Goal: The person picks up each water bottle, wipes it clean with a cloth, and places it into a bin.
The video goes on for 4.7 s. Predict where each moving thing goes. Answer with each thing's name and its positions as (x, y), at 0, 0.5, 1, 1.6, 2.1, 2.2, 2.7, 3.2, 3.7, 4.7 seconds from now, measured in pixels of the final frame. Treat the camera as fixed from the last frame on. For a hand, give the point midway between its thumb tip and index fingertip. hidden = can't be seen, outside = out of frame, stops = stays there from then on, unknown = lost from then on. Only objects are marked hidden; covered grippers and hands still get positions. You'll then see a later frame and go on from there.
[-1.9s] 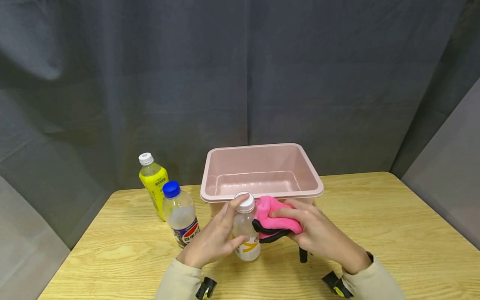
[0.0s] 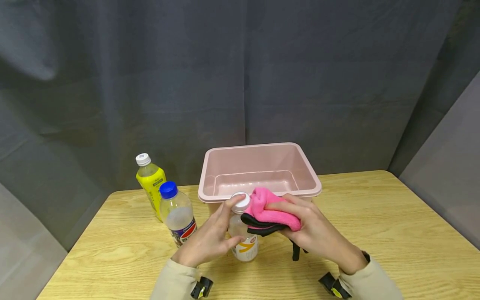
pink cloth with black trim: (269, 212) (271, 239) (269, 251) (273, 213) (269, 207) (269, 207) (270, 221) (268, 251) (269, 242) (269, 210)
right hand: (276, 217) (286, 240) (281, 253) (280, 214) (277, 212) (276, 213) (279, 225) (285, 249) (282, 242) (275, 215)

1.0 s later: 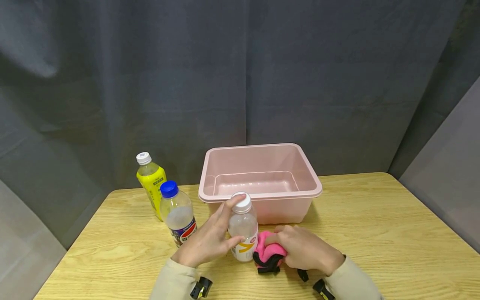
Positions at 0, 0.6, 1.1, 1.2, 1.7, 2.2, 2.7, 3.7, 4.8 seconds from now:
pink cloth with black trim: (269, 252) (273, 213) (270, 207) (270, 207) (270, 221) (267, 251) (269, 242) (269, 210) (267, 252)
right hand: (281, 254) (280, 214) (277, 213) (277, 214) (280, 225) (284, 250) (282, 242) (275, 215) (282, 254)

